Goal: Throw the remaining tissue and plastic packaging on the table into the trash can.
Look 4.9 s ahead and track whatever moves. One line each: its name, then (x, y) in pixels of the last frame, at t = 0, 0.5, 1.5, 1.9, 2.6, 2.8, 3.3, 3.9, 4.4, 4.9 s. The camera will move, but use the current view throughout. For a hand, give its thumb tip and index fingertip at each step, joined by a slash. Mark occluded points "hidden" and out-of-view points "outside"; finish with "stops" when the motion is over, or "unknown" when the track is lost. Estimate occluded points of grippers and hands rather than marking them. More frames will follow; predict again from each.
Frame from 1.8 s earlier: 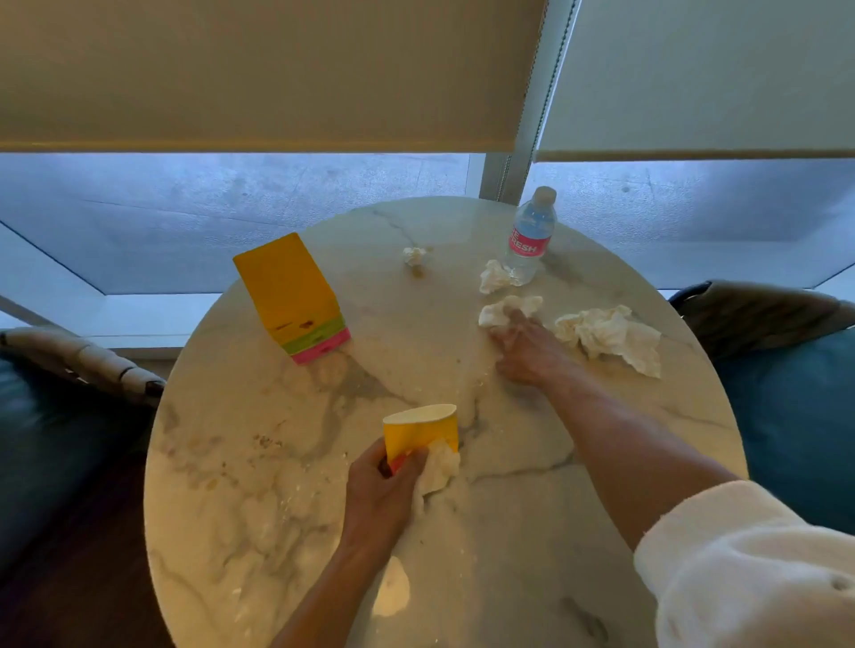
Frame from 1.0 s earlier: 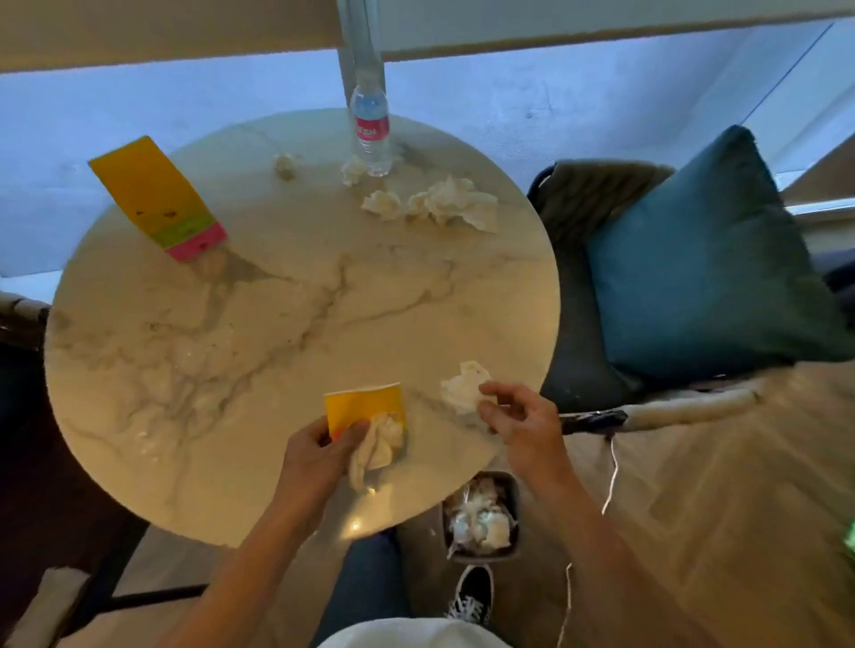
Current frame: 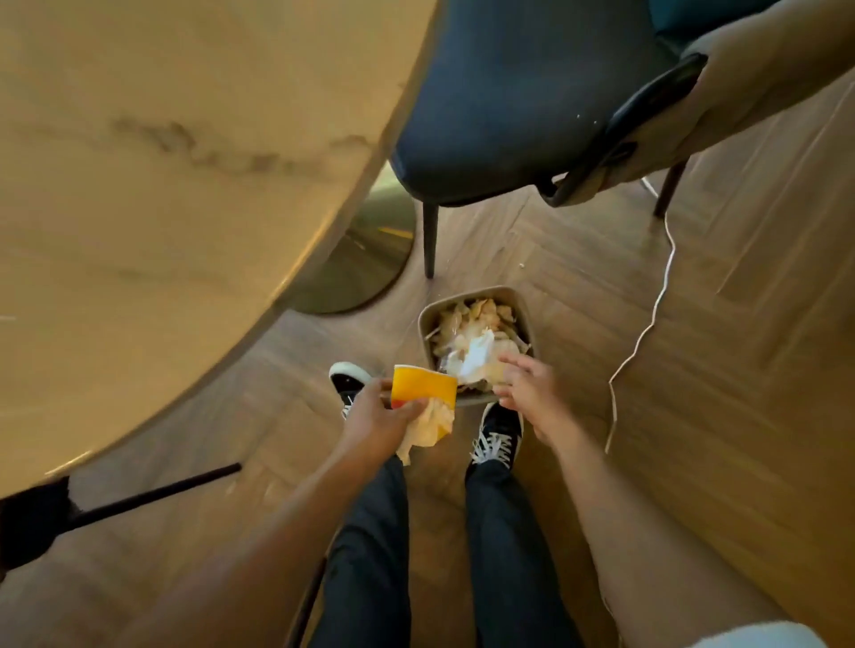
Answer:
yellow packaging with tissue: (423, 398) (491, 350) (482, 357) stops
left hand: (424, 396)/(407, 390) (479, 352)/(475, 344) (465, 410)/(457, 374) (407, 498)/(407, 452) outside outside outside outside outside outside
right hand: (506, 370)/(490, 355) (504, 385)/(496, 373) (525, 414)/(515, 398) (549, 445)/(531, 415) outside outside outside outside outside outside

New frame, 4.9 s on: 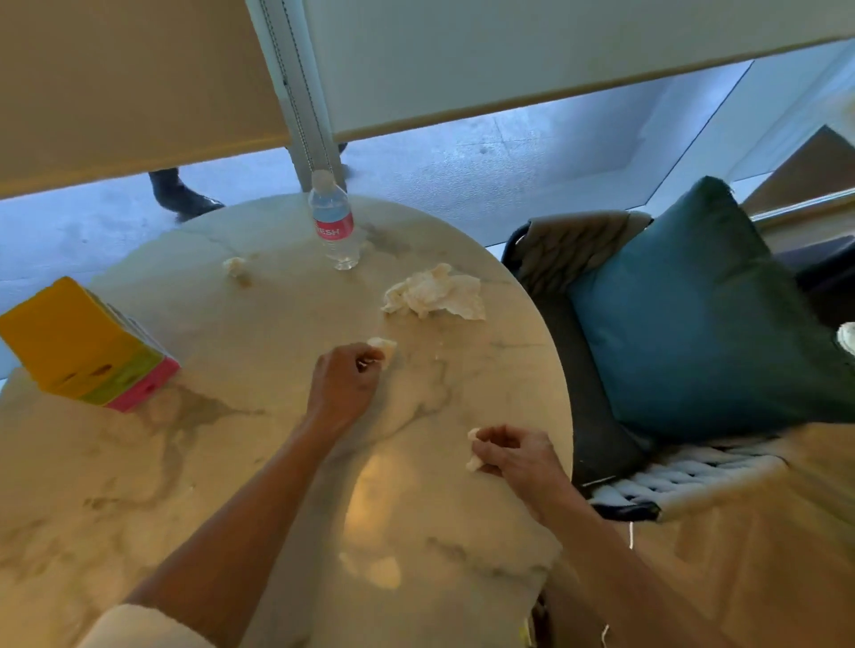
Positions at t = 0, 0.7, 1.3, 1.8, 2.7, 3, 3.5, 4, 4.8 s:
small crumpled white tissue: (474, 450) outside (540, 621) (564, 621) hidden hidden hidden hidden hidden
small crumpled white tissue: (381, 350) outside hidden hidden hidden hidden hidden hidden hidden
crumpled white tissue piece: (395, 297) (395, 297) (395, 297) (395, 297) (395, 297) (393, 299) (403, 300) (393, 387) outside
large crumpled white tissue: (462, 297) (462, 297) (462, 297) (462, 297) (462, 297) (462, 297) (452, 327) (478, 475) outside
left hand: (374, 365)/(384, 358) outside outside/(513, 638) outside (427, 418)/(433, 404) (397, 310)/(386, 284) (396, 306)/(393, 277) (395, 392)/(390, 382) outside
right hand: (473, 444)/(473, 439) outside (537, 632)/(533, 607) outside/(545, 647) (509, 415)/(501, 396) (460, 355)/(449, 333) (441, 348)/(444, 358) (502, 489)/(496, 469) outside

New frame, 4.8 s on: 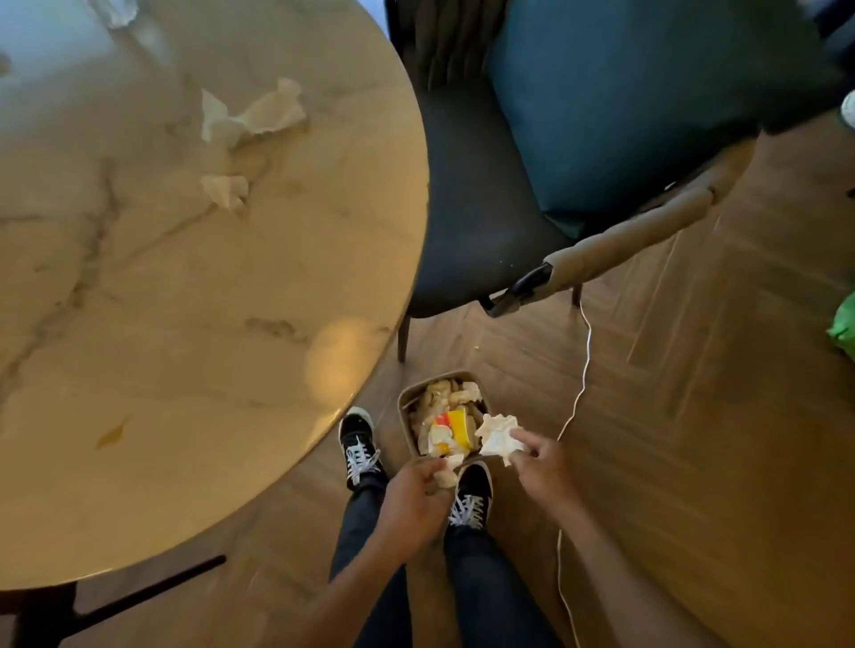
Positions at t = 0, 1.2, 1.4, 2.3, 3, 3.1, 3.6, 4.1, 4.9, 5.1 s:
large crumpled white tissue: (500, 437) (457, 445) (454, 466) hidden hidden hidden hidden hidden hidden hidden
long crumpled white tissue: (254, 114) (254, 114) (254, 114) (254, 114) (273, 167) (308, 193) (498, 376) (495, 435) (483, 417) (481, 418)
small white tissue scrap: (224, 191) (224, 191) (224, 191) (216, 187) (153, 286) (189, 320) (400, 508) (417, 458) hidden hidden
left hand: (449, 485)/(450, 462) (435, 470)/(438, 454) (444, 470)/(450, 449) (196, 196)/(223, 185) (160, 289)/(146, 275) (194, 323)/(171, 325) (387, 501)/(410, 501) (425, 470)/(424, 449) (446, 433)/(446, 420) (446, 444)/(449, 430)
right hand: (509, 457)/(502, 434) (466, 454)/(459, 431) (455, 429)/(439, 422) (266, 144)/(260, 135) (265, 163)/(260, 156) (302, 198)/(292, 182) (508, 398)/(490, 376) (507, 468)/(492, 435) (492, 425)/(481, 413) (479, 406)/(473, 399)

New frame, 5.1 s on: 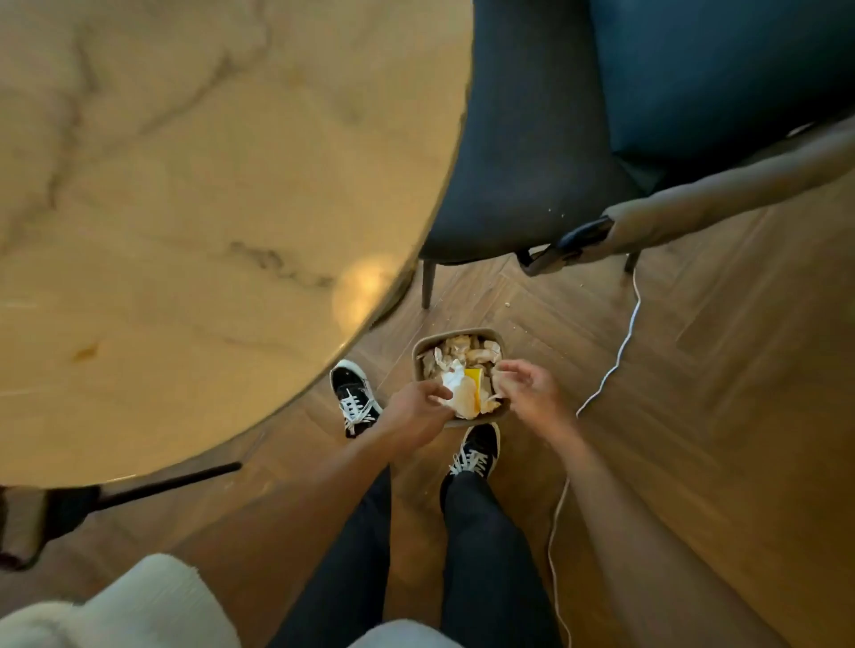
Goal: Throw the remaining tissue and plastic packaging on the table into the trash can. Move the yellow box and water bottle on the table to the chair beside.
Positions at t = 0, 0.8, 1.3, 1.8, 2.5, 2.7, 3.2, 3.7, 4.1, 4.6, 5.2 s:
small stained tissue ball: outside outside outside outside (344, 253) (440, 349) (453, 391) (446, 384) hidden hidden hidden
left hand: (451, 409)/(457, 394) outside outside outside (265, 333)/(279, 300) (347, 393)/(368, 360) (349, 378)/(369, 356) (348, 374)/(366, 358) (346, 375)/(362, 360) (348, 388)/(366, 365) outside
right hand: (493, 374)/(489, 365) (88, 151)/(91, 144) (69, 25)/(69, 44) outside (334, 211)/(307, 204) (440, 318)/(418, 306) (448, 406)/(444, 392) (428, 396)/(453, 383) (403, 414)/(410, 401) (375, 422)/(376, 399) outside

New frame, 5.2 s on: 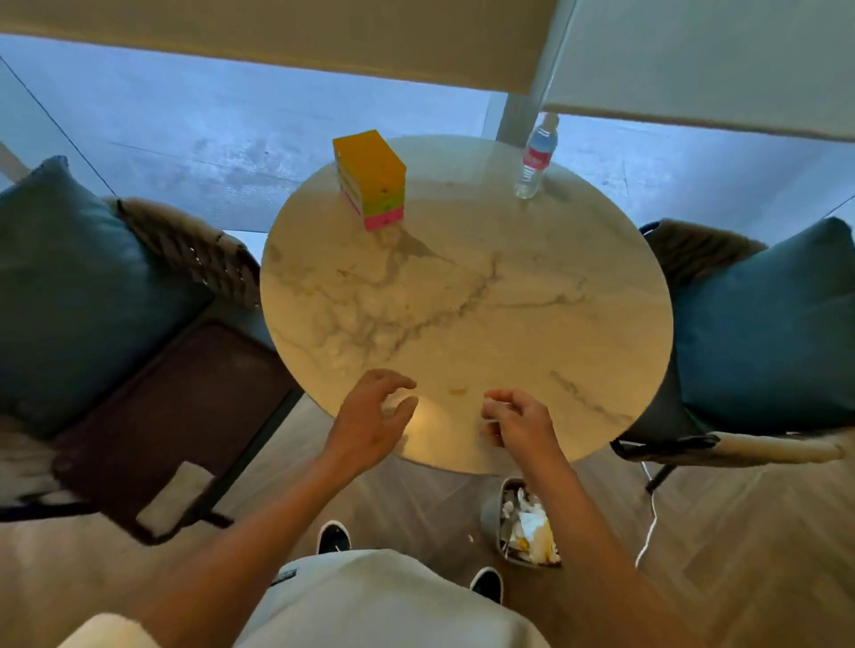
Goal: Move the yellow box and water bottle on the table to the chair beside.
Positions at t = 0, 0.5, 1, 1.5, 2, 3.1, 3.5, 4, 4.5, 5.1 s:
yellow box with green and pink stripes: (370, 179) (370, 179) (370, 179) (373, 185) (331, 205) (67, 444) (82, 454) (86, 460) (84, 450) (76, 447)
left hand: (413, 399)/(418, 386) (343, 322)/(341, 307) (340, 217)/(337, 217) (364, 166)/(346, 169) (316, 189)/(301, 188) (22, 459)/(12, 466) (53, 462)/(45, 473) (68, 463)/(54, 477) (71, 456)/(55, 471) (51, 492)/(30, 500)
right hand: (489, 404)/(483, 400) (385, 306)/(380, 311) (396, 195)/(396, 222) (383, 159)/(385, 172) (336, 188)/(339, 197) (52, 438)/(76, 444) (72, 445)/(102, 446) (90, 457)/(108, 454) (94, 448)/(114, 444) (82, 426)/(113, 402)

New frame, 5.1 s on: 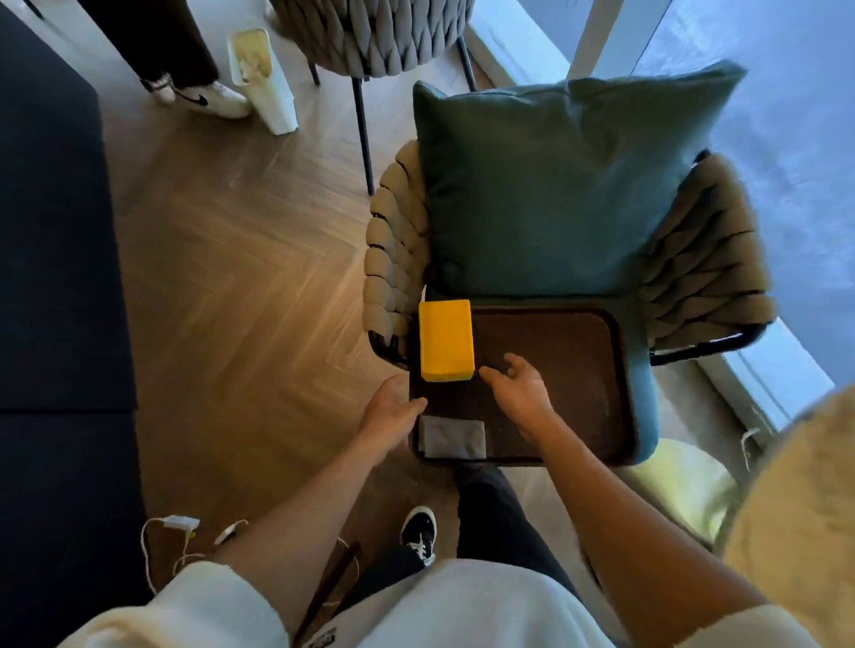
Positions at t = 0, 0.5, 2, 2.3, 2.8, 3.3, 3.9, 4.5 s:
water bottle with pink label: outside outside outside outside outside outside outside (497, 499)
left hand: (425, 395)/(405, 371) (520, 507)/(519, 475) outside outside outside outside outside (535, 520)/(514, 445)
right hand: (483, 366)/(507, 351) (642, 571)/(660, 540) outside outside outside outside outside (475, 521)/(499, 473)

